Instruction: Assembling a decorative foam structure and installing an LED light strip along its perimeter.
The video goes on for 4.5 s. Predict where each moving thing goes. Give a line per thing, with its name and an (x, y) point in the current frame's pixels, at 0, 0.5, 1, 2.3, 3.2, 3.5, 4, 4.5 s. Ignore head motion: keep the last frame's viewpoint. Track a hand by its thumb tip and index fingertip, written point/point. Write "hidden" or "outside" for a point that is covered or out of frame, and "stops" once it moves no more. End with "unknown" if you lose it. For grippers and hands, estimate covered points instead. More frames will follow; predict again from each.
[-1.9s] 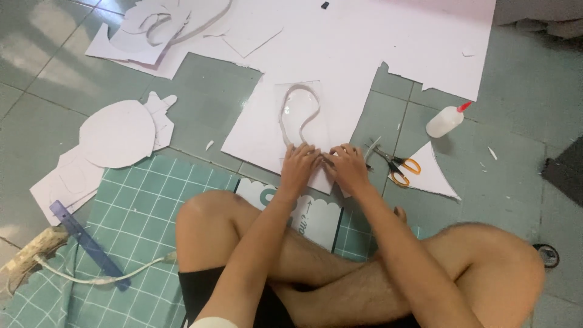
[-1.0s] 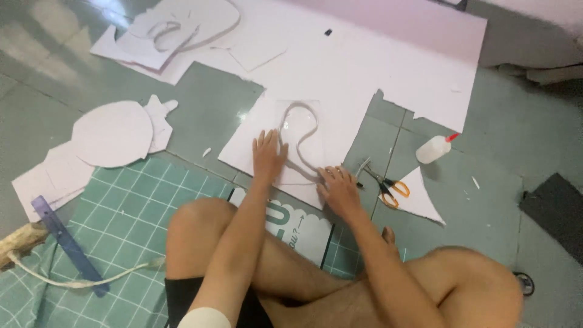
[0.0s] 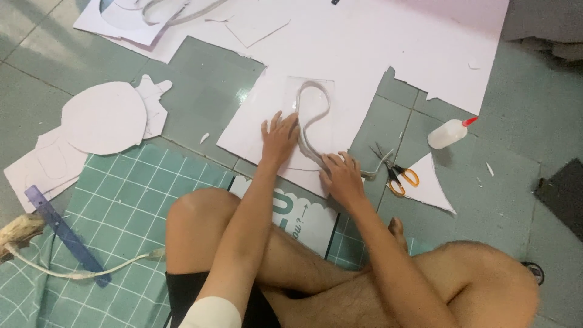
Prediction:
left hand: (298, 127)/(297, 113) (302, 130)/(295, 118) (308, 149)/(297, 122) (339, 212)/(332, 198) (343, 237)/(332, 202) (325, 192)/(320, 175) (318, 190)/(313, 189) (333, 190)/(330, 179)
right hand: (322, 170)/(323, 156) (321, 170)/(322, 157) (321, 172)/(322, 156) (331, 198)/(334, 188) (360, 194)/(351, 176) (329, 180)/(333, 168) (332, 171)/(338, 163) (342, 162)/(344, 158)

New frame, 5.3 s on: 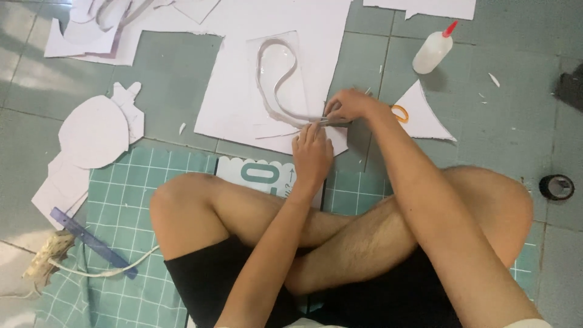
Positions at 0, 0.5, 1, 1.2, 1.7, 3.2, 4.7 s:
LED light strip: (278, 87) (276, 88) (278, 86) (280, 85) (297, 99) (299, 79) hidden
rectangular white foam sheet: (278, 85) (278, 85) (278, 85) (278, 85) (305, 99) (305, 70) hidden
left hand: (328, 138)/(324, 127) (327, 137)/(322, 127) (329, 133)/(325, 129) (329, 134)/(328, 131) (288, 148)/(277, 148) (259, 90)/(266, 89) (80, 282)/(74, 272)
right hand: (330, 117)/(329, 115) (327, 103)/(331, 105) (323, 96)/(327, 97) (319, 111)/(326, 108) (313, 148)/(320, 147) (291, 140)/(292, 132) unknown

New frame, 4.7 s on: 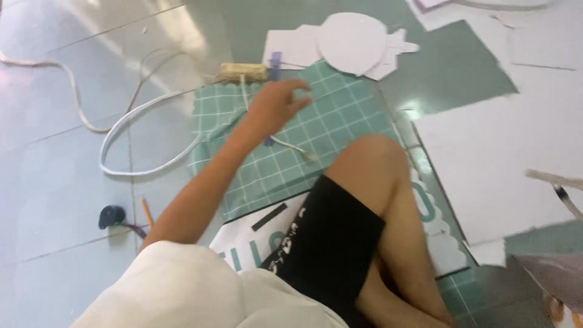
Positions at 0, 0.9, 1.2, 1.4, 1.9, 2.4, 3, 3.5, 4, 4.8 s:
LED light strip: hidden hidden outside (543, 137) (477, 136) (401, 90) (435, 94) (437, 95) (438, 105) (438, 103)
rectangular white foam sheet: hidden hidden (571, 227) (536, 176) (468, 150) (423, 138) (420, 112) (420, 111) (424, 118) (425, 117)
white power cord with connector: (271, 138) (271, 138) (272, 126) (266, 127) (272, 126) (278, 115) (269, 116) (270, 115) (272, 111) (272, 109)
left hand: (309, 103)/(311, 92) (301, 149)/(308, 137) (301, 145)/(306, 134) (301, 145)/(305, 139) (307, 119)/(311, 110) (319, 93)/(323, 86) (318, 94)/(318, 93) (320, 101)/(321, 98) (323, 106)/(325, 99) (325, 109)/(327, 101)

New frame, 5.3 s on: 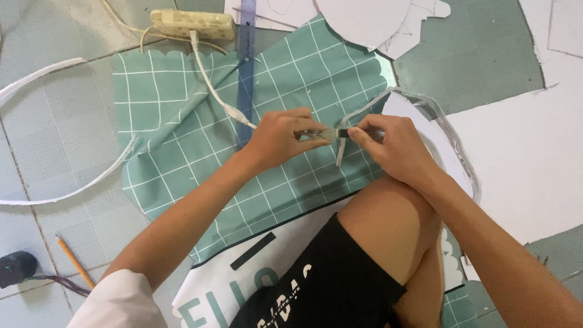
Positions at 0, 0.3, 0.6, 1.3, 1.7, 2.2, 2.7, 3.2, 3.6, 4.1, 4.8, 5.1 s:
LED light strip: (437, 111) (435, 109) (436, 108) (420, 117) (420, 117) (409, 109) (405, 106) (406, 104) (404, 100) (406, 108) (465, 124) (454, 61)
white power cord with connector: (234, 112) (237, 103) (241, 90) (246, 104) (263, 99) stops
left hand: (324, 141)/(326, 129) (325, 135)/(326, 122) (327, 125)/(329, 113) (320, 139)/(327, 124) (491, 190)/(498, 179) (437, 177)/(441, 172) (435, 178)/(441, 167) (435, 172)/(440, 164) (439, 170)/(444, 164) (442, 177)/(446, 169) (553, 148)/(568, 144) outside/(566, 57)
right hand: (355, 129)/(359, 143) (353, 123)/(355, 135) (351, 116)/(353, 118) (535, 179)/(528, 173) (500, 269)/(492, 259) (489, 279)/(478, 268) (468, 237)/(467, 227) (450, 214)/(458, 203) (447, 204)/(446, 196) (441, 207)/(440, 204) (450, 212)/(448, 206) (448, 212)/(448, 207)

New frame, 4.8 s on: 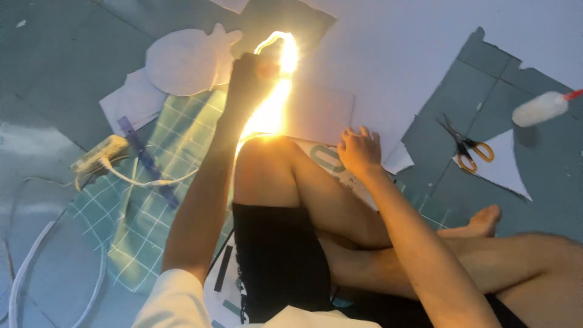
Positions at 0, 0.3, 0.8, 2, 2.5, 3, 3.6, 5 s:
LED light strip: (275, 91) (213, 77) (231, 77) (235, 56) (291, 110) (304, 149) stops
rectangular white foam sheet: (308, 111) (299, 113) (307, 112) (380, 68) (382, 31) (166, 90) (173, 105) (265, 214)
left hand: (275, 71)/(276, 63) (195, 34)/(191, 51) (246, 24)/(234, 19) (284, 71)/(275, 62) (366, 132)/(368, 126) unknown
right hand: (344, 142)/(346, 139) (344, 143)/(347, 139) (364, 128)/(365, 132) (427, 101)/(425, 101) (446, 63)/(443, 67) (192, 59)/(194, 60) (191, 87)/(184, 85) (258, 159)/(248, 162)

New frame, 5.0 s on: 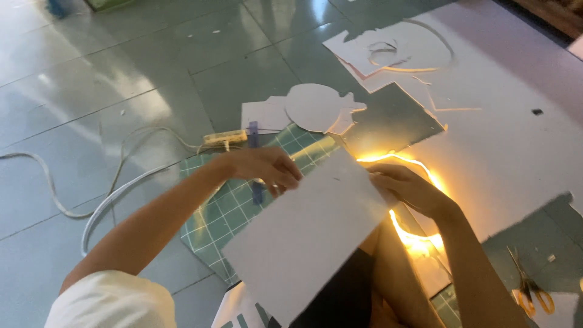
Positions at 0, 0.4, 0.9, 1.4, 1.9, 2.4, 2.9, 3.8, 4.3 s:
rectangular white foam sheet: (308, 232) (291, 186) (281, 144) (328, 49) stops
oval white foam cutout: (312, 108) (312, 108) (312, 108) (312, 108) (312, 108) (312, 108) (312, 108) (447, 57) (561, 231)
left hand: (293, 185)/(302, 185) (259, 167)/(266, 170) (251, 150)/(248, 153) (337, 199)/(342, 164) (522, 293)/(536, 268) (421, 207)/(433, 190) (302, 132)/(304, 134) (371, 110)/(370, 111) (435, 217)/(432, 216)
right hand: (377, 177)/(364, 176) (403, 166)/(382, 163) (406, 210)/(393, 196) (447, 296)/(425, 277) (424, 303)/(419, 270) (563, 292)/(556, 258) (498, 292)/(478, 272) (535, 274)/(509, 262) (481, 277)/(467, 269)

